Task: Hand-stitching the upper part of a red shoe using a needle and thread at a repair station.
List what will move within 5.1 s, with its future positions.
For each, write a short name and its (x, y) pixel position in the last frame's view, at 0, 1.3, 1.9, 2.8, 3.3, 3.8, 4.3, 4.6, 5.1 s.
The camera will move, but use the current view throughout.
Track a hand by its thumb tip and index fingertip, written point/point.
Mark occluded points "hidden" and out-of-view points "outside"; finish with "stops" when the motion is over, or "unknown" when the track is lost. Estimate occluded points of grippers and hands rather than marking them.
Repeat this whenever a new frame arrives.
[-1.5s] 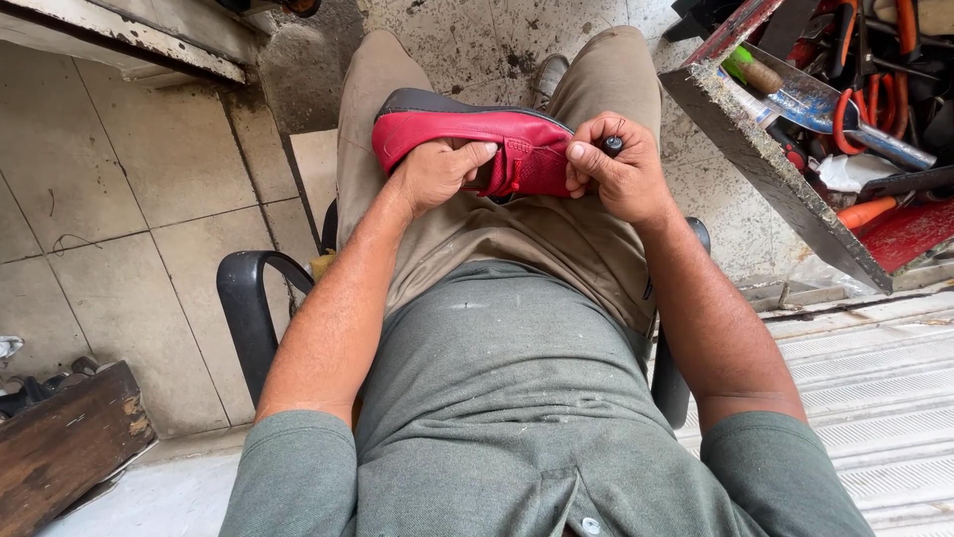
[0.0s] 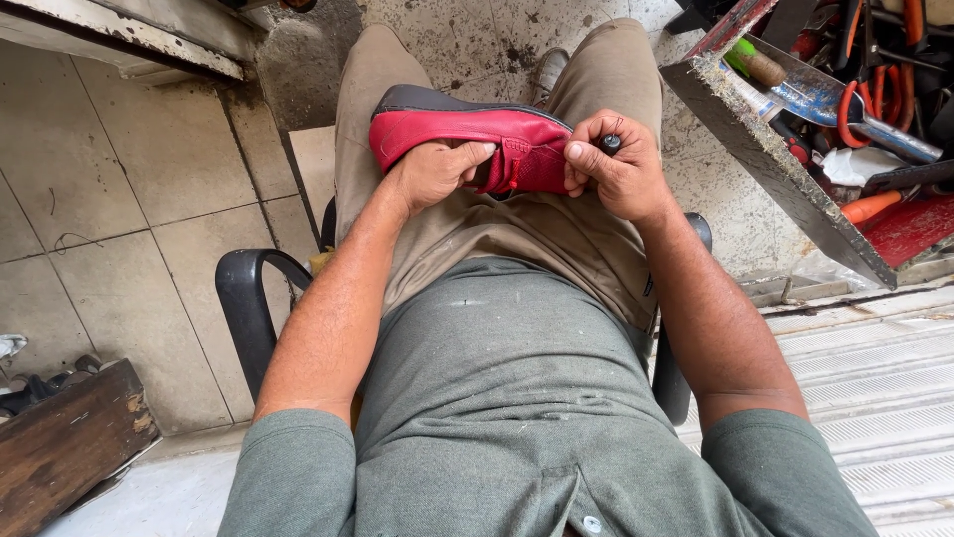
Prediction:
left hand: (495, 140)/(477, 173) (493, 159)/(492, 168) (504, 175)/(496, 173) (502, 177)/(495, 175) (497, 172)/(489, 175) (500, 168)/(491, 173) (509, 174)/(497, 176) (511, 169)/(501, 173) (506, 154)/(493, 166)

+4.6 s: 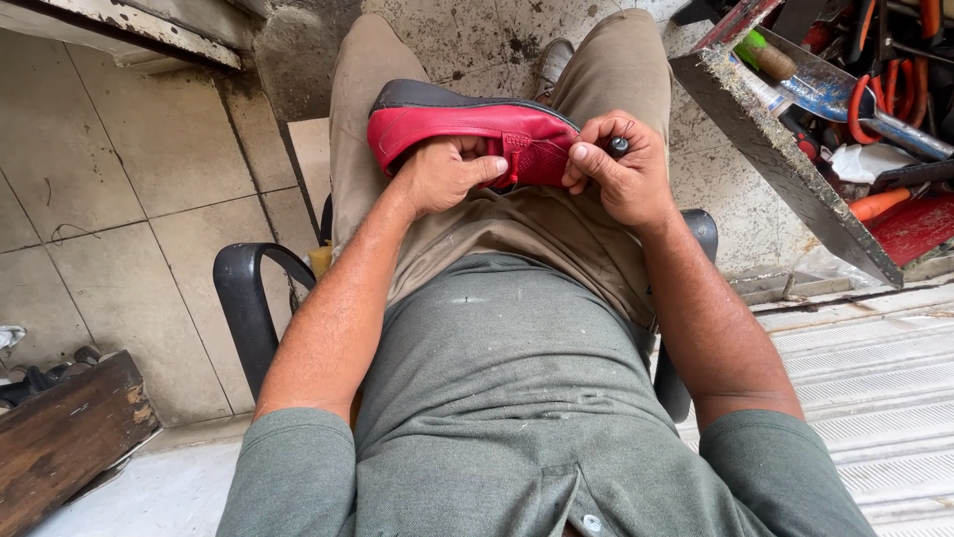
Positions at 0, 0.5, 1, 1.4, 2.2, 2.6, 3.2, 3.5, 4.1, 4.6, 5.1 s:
wooden-handled stitching awl: (617, 148) (622, 143) (624, 139) (621, 142) (629, 146) (628, 146) (621, 151) (620, 157) (619, 160) (611, 208) (604, 257)
left hand: (515, 164)/(506, 168) (510, 148)/(497, 161) (512, 141)/(497, 153) (522, 123)/(488, 136) (508, 149)/(505, 132) (513, 154)/(504, 129) (541, 141)/(508, 127) (534, 131)/(502, 127) (524, 129)/(504, 152) (524, 136)/(506, 152) (515, 142)/(503, 136)
right hand: (571, 147)/(578, 147) (582, 135)/(589, 135) (579, 136)/(589, 131) (589, 146)/(593, 145) (586, 145)/(600, 141) (585, 147)/(598, 143) (579, 151)/(592, 147) (576, 155)/(590, 151) (578, 156)/(590, 154) (574, 237)/(578, 226) (670, 213)/(674, 181)

